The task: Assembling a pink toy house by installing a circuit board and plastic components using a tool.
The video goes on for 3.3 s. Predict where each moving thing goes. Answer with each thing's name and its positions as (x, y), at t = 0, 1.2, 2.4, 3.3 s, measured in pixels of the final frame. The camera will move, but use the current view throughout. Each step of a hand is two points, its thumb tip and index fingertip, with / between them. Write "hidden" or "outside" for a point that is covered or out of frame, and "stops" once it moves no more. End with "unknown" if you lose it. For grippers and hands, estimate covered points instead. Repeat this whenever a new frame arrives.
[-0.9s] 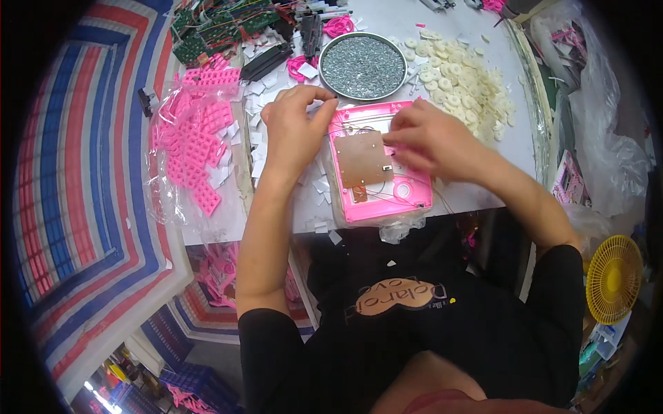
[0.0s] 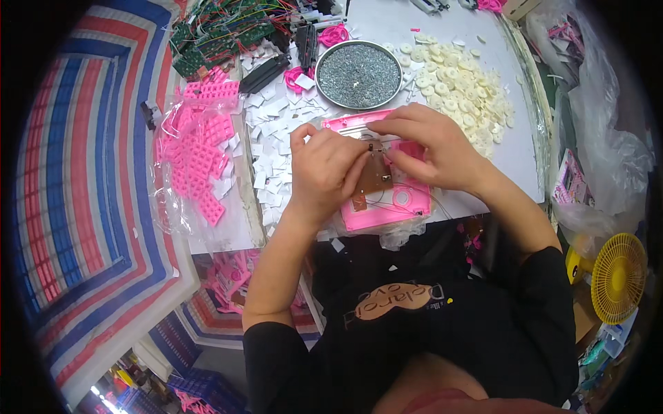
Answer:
black and gray plastic component: hidden hidden (371, 152) (362, 173)
left hand: (365, 151)/(365, 148) (343, 145)/(339, 144) (347, 153)/(346, 149) (352, 162)/(351, 153)
right hand: (396, 155)/(376, 130) (417, 147)/(409, 133) (382, 164)/(355, 112) (390, 181)/(366, 162)

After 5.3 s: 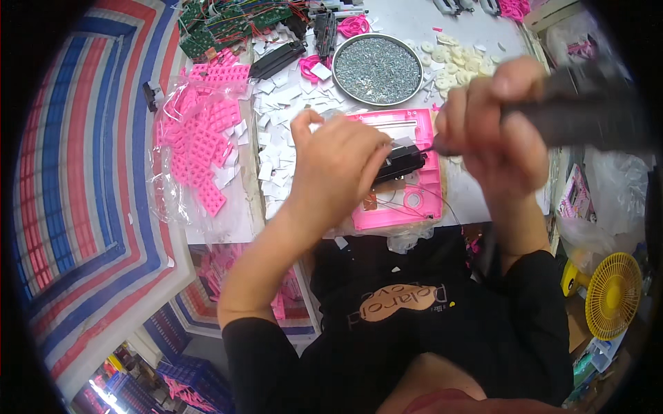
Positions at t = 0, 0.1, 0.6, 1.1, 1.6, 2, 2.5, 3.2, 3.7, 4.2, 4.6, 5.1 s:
black and gray plastic component: (400, 162) (396, 162) (368, 171) (367, 164) (357, 158) (358, 170) (364, 134) (367, 126) (392, 122) stops
dark gray electric screwdriver: (565, 119) (557, 163) (552, 155) (526, 152) (515, 184) (504, 177) hidden hidden (543, 76) (517, 18) (546, 84) (485, 66)
left hand: (385, 151)/(381, 146) (382, 169)/(380, 163) (387, 180)/(371, 151) (384, 188)/(369, 157) (387, 191)/(371, 161) (385, 193)/(374, 164) (378, 177)/(344, 137) (379, 167)/(367, 127) (375, 73)/(368, 69) (389, 118)/(388, 112) (405, 133)/(398, 122) (403, 136)/(394, 117)
right hand: (517, 126)/(493, 70) (503, 185)/(483, 106) (467, 175)/(456, 111) (425, 165)/(420, 116) (401, 194)/(404, 151) (387, 206)/(369, 135) (411, 151)/(404, 124) (414, 135)/(402, 110) (435, 120)/(422, 89) (442, 27)/outside (457, 89)/(434, 48) (404, 85)/(413, 76)

